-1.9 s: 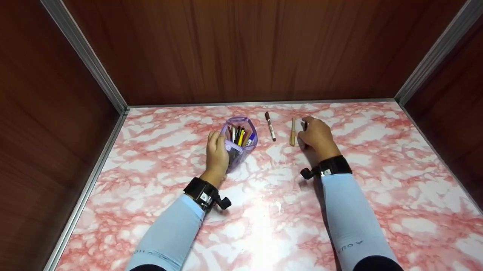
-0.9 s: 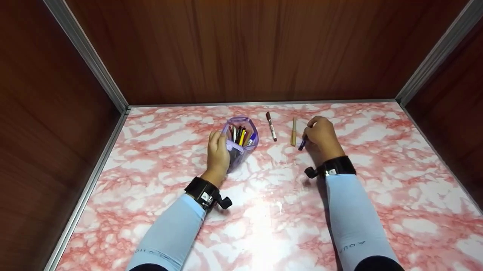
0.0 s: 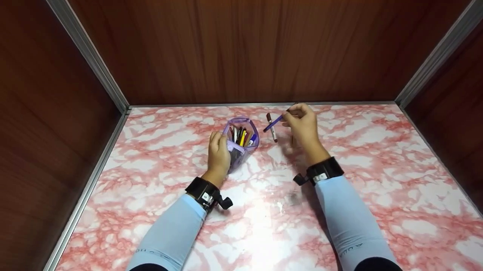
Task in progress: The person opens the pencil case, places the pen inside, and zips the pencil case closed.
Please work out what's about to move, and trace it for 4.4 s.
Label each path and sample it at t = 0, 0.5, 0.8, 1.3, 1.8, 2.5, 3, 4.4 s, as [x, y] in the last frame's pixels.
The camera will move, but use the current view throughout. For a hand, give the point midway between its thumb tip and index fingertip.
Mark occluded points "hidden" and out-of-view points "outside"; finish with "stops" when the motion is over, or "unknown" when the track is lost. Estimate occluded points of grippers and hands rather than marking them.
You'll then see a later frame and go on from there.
blue pen: [278, 120] [259, 129] [247, 136] hidden hidden hidden hidden hidden
tan pen: [294, 136] [294, 136] [294, 136] [294, 136] [294, 135] [294, 133] [297, 136] [290, 126]
right hand: [290, 110] [266, 122] [254, 131] [254, 134] [285, 121] [298, 123] [302, 127] [300, 111]

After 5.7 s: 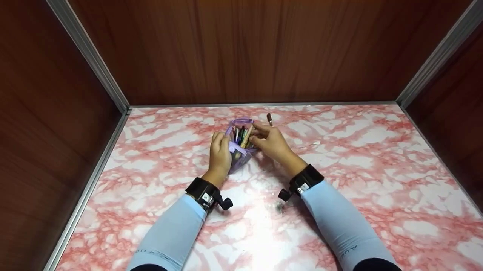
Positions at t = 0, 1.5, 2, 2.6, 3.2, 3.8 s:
white pen with dark red cap: [271, 123] [279, 130] [292, 138] [293, 136] [278, 131] [261, 129]
right hand: [255, 129] [284, 137] [294, 138] [293, 127] [288, 112] [274, 118]

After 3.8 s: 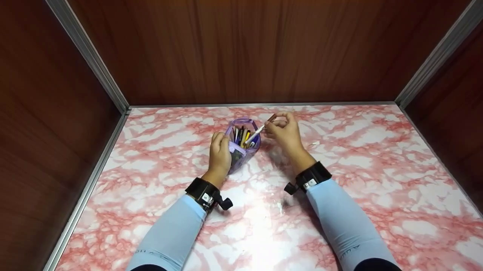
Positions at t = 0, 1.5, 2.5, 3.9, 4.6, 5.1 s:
purple mesh pencil case: [242, 143] [240, 144] [249, 139] [257, 131] [256, 133] [254, 138]
white pen with dark red cap: [260, 129] [242, 138] hidden hidden hidden hidden
left hand: [232, 138] [232, 137] [243, 136] [249, 140] stops
right hand: [274, 118] [249, 138] [260, 136] [250, 143] [254, 136] [264, 127]

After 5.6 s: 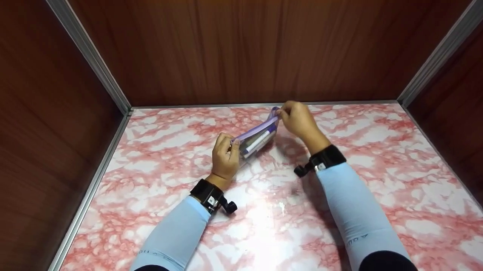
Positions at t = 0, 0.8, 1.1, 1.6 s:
left hand: [243, 141] [245, 146] [248, 148] [261, 156]
right hand: [283, 110] [284, 101] [276, 102] [268, 122]

